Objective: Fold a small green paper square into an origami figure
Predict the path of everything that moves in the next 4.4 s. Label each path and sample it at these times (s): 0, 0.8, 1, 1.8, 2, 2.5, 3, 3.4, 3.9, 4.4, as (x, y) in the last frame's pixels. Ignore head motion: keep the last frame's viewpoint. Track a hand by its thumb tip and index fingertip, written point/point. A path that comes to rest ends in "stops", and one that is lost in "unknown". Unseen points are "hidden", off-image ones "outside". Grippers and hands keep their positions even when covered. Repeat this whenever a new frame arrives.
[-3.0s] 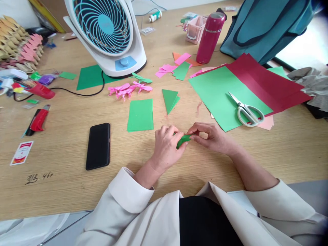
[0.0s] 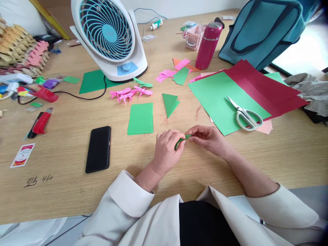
small green origami paper: (182, 139) (179, 141) (177, 144) (180, 141) (180, 141) (181, 145) (181, 143) (180, 142) (180, 139) (182, 141)
left hand: (183, 140)/(184, 140) (184, 139)/(190, 136) (185, 139)/(191, 135) (185, 141)/(188, 138) (185, 140)/(190, 137) (184, 141)/(187, 138) (184, 143)/(186, 141) (183, 141)/(186, 141) (182, 134)/(181, 133) (185, 137)/(184, 136)
right hand: (189, 139)/(186, 137) (188, 138)/(184, 138) (189, 138)/(184, 138) (188, 138)/(188, 137) (188, 138)/(189, 137) (188, 138)/(188, 139) (189, 138)/(190, 142) (189, 139)/(188, 140) (189, 133)/(185, 130) (187, 139)/(185, 134)

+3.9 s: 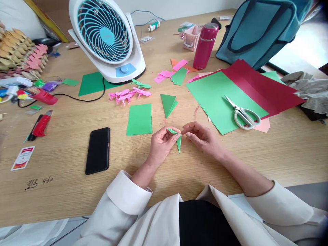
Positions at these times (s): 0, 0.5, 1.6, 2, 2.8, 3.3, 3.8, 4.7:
small green origami paper: (178, 139) (180, 141) (182, 141) (183, 137) (186, 137) (186, 138) stops
left hand: (180, 134)/(179, 133) (183, 137)/(182, 136) (184, 139)/(185, 136) (181, 138)/(185, 135) (183, 140)/(185, 140) (181, 138)/(182, 141) stops
right hand: (186, 133)/(184, 130) (184, 139)/(183, 134) (187, 137)/(188, 137) (188, 136)/(189, 136) (187, 140)/(187, 141) (188, 137)/(189, 139) (190, 134)/(191, 138) (187, 139)/(187, 139)

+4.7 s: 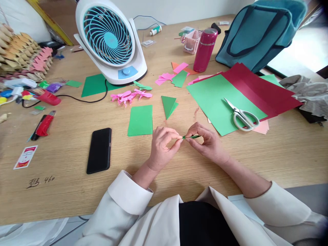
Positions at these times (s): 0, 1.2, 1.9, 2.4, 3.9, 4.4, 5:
small green origami paper: (189, 137) (185, 132) (184, 134) (183, 136) (180, 136) (178, 141) (181, 144)
left hand: (181, 138)/(181, 140) (179, 138)/(177, 141) (179, 137)/(180, 135) (180, 136)/(178, 143) (180, 140)/(183, 139) (181, 147)/(185, 130) (182, 148)/(186, 128)
right hand: (187, 139)/(187, 140) (194, 125)/(196, 127) (186, 136)/(186, 128) (188, 135)/(187, 133) (183, 138)/(186, 139) (182, 142)/(184, 144) (184, 140)/(186, 143)

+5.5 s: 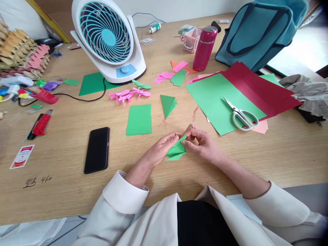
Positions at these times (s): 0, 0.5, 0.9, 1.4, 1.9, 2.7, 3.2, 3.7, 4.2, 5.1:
small green origami paper: (177, 150) (178, 150) (178, 151) (179, 151) (180, 152) (181, 149) (180, 150) (180, 150) (179, 141) (179, 139)
left hand: (181, 137)/(186, 139) (183, 138)/(189, 148) (185, 140)/(190, 149) (187, 143)/(191, 147) (188, 145)/(188, 151) (180, 141)/(185, 144) (181, 141)/(184, 143) (182, 140)/(185, 142) (177, 134)/(181, 128) (181, 140)/(180, 135)
right hand: (181, 142)/(186, 144) (184, 138)/(185, 140) (185, 136)/(185, 141) (187, 137)/(186, 144) (187, 139)/(186, 143) (183, 141)/(183, 141) (184, 140)/(183, 140) (187, 139)/(183, 139) (190, 134)/(190, 135) (188, 141)/(186, 142)

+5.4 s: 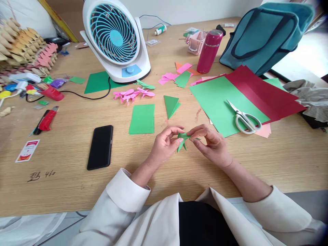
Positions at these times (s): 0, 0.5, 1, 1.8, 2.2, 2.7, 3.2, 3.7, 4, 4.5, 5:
small green origami paper: (183, 139) (180, 139) (183, 138) (181, 139) (185, 143) (188, 143) (187, 143) (187, 144) (192, 139) (189, 127) (187, 130)
left hand: (183, 140)/(184, 135) (180, 140)/(187, 133) (184, 138)/(182, 135) (181, 136)/(180, 137) (185, 139)/(182, 140) (185, 140)/(185, 140) (183, 140)/(185, 141) (183, 141)/(184, 145) (181, 140)/(183, 144) (180, 135)/(177, 140) (186, 138)/(182, 138)
right hand: (192, 140)/(192, 141) (191, 142)/(189, 141) (191, 142)/(188, 142) (187, 148)/(181, 147) (185, 143)/(186, 139) (189, 139)/(190, 140) (190, 140)/(189, 141) (189, 139)/(189, 142) (193, 134)/(195, 137) (198, 129)/(194, 122) (187, 135)/(191, 143)

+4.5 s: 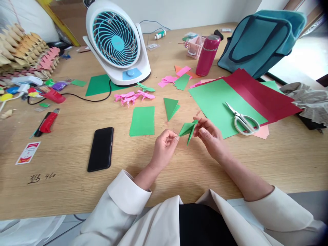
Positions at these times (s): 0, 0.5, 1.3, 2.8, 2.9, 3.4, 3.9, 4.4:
small green origami paper: (189, 129) (186, 132) (183, 145) (178, 138) (178, 136) (179, 135) (180, 135) (180, 138)
right hand: (197, 130)/(193, 124) (186, 136)/(190, 144) (179, 145)/(186, 151) (179, 149)/(186, 156) (179, 148)/(187, 155) (179, 148)/(185, 155) (179, 148)/(185, 155) (187, 140)/(185, 135)

